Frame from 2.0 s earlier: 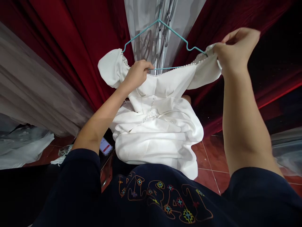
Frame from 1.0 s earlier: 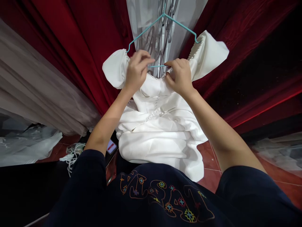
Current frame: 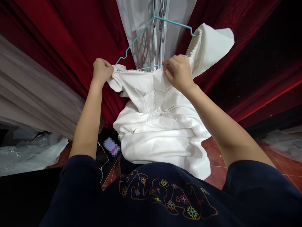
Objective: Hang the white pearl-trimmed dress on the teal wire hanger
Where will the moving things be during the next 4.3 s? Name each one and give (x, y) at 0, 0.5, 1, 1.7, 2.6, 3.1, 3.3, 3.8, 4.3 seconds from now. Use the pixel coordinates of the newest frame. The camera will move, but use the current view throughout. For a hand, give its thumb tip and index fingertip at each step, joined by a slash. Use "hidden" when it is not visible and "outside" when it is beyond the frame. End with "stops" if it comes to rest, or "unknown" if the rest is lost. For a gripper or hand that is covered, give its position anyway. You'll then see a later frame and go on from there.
teal wire hanger: (155, 44) (154, 42) (153, 41) (153, 45) (162, 42) (163, 42) (165, 42) (161, 46) (160, 40)
left hand: (113, 62)/(112, 71) (139, 84)/(145, 86) (139, 74)/(145, 71) (138, 74)/(146, 71) (120, 84)/(117, 86) (131, 45)/(127, 50) (134, 55)/(130, 60) (132, 61)/(125, 66) (128, 58)/(118, 65)
right hand: (163, 66)/(159, 66) (163, 67)/(158, 66) (176, 57)/(175, 45) (190, 75)/(183, 76) (174, 66)/(166, 64) (173, 67)/(165, 66) (173, 66)/(167, 66) (173, 66)/(167, 66) (192, 63)/(192, 54)

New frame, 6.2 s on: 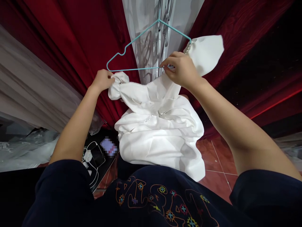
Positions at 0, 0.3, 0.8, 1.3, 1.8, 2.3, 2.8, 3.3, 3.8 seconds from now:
teal wire hanger: (159, 45) (159, 46) (158, 47) (159, 46) (164, 47) (166, 46) (166, 47) (163, 46) (160, 48)
right hand: (162, 68)/(159, 70) (164, 69)/(159, 70) (204, 47)/(200, 40) (212, 75)/(211, 75) (168, 72)/(165, 71) (172, 71)/(165, 69) (172, 72)/(165, 71) (190, 72)/(192, 59) (207, 32)/(207, 30)

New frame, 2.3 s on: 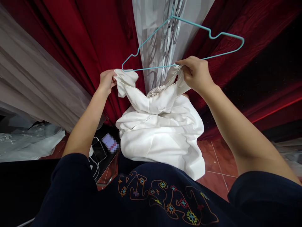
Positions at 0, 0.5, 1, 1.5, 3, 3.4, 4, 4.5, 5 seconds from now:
white pearl-trimmed dress: (159, 122) (159, 121) (159, 120) (159, 116) (157, 116) (160, 115) (171, 115) (166, 105) (158, 113)
teal wire hanger: (175, 42) (174, 43) (170, 42) (168, 44) (166, 47) (170, 41) (171, 33) (166, 33) (167, 31)
left hand: (119, 68)/(116, 74) (136, 36)/(135, 37) (134, 55)/(139, 56) (133, 55)/(137, 56) (131, 57)/(137, 52) (135, 55)/(142, 49) (140, 53)/(143, 40) (133, 51)/(131, 43) (107, 46)/(114, 53)
right hand: (178, 68)/(171, 66) (178, 69)/(171, 68) (196, 70)/(200, 56) (217, 29)/(217, 27) (212, 60)/(214, 54) unknown

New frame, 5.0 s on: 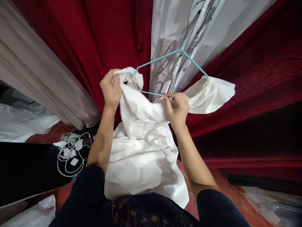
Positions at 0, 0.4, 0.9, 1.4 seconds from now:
white pearl-trimmed dress: (145, 144) (141, 139) (156, 145) (149, 153)
left hand: (117, 70)/(122, 75) (121, 84)/(121, 88) (132, 108)/(128, 108) (138, 107)/(140, 99)

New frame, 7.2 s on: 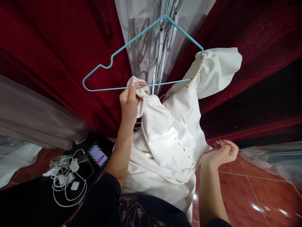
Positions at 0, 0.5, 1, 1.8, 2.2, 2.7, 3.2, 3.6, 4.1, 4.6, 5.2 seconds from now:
white pearl-trimmed dress: (165, 151) (154, 148) (147, 139) (148, 139) (152, 139) (153, 142) (155, 139) (154, 138) (154, 141) (151, 140) (150, 137)
left hand: (132, 76)/(145, 87) (138, 89)/(138, 87) (88, 68)/(72, 42) (76, 52)/(85, 28) (110, 67)/(115, 37) (139, 82)/(147, 85) (129, 76)/(134, 90) (131, 76)/(135, 91) (132, 78)/(136, 91) (134, 82)/(138, 93) (129, 86)/(133, 79)
right hand: (236, 129)/(230, 128) (157, 85)/(156, 86) (159, 87)/(160, 89) (157, 87)/(159, 90) (158, 87)/(159, 90) (159, 88)/(157, 88) (197, 67)/(193, 61) (223, 70)/(219, 73) (230, 91)/(228, 88) (162, 92)/(160, 96) (165, 90)/(164, 93)

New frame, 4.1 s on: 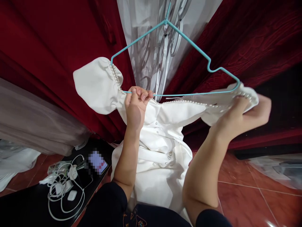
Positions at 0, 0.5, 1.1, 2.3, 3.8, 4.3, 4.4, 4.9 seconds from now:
white pearl-trimmed dress: (158, 150) (154, 149) (154, 146) (158, 146) (165, 148) (159, 151) stops
teal wire hanger: (166, 61) (167, 62) (170, 59) (174, 60) (165, 59) stops
left hand: (135, 82)/(140, 96) (137, 87)/(141, 98) (132, 91)/(136, 84) (106, 69)/(106, 70) (132, 81)/(133, 89) (127, 84)/(131, 88) (130, 84)/(133, 89) (99, 100)/(101, 103)
right hand: (241, 97)/(239, 94) (166, 98)/(164, 101) (170, 96)/(168, 99) (176, 95)/(174, 97) (260, 44)/(255, 45) (157, 98)/(153, 93) (154, 100)/(152, 94) (159, 96)/(157, 97)

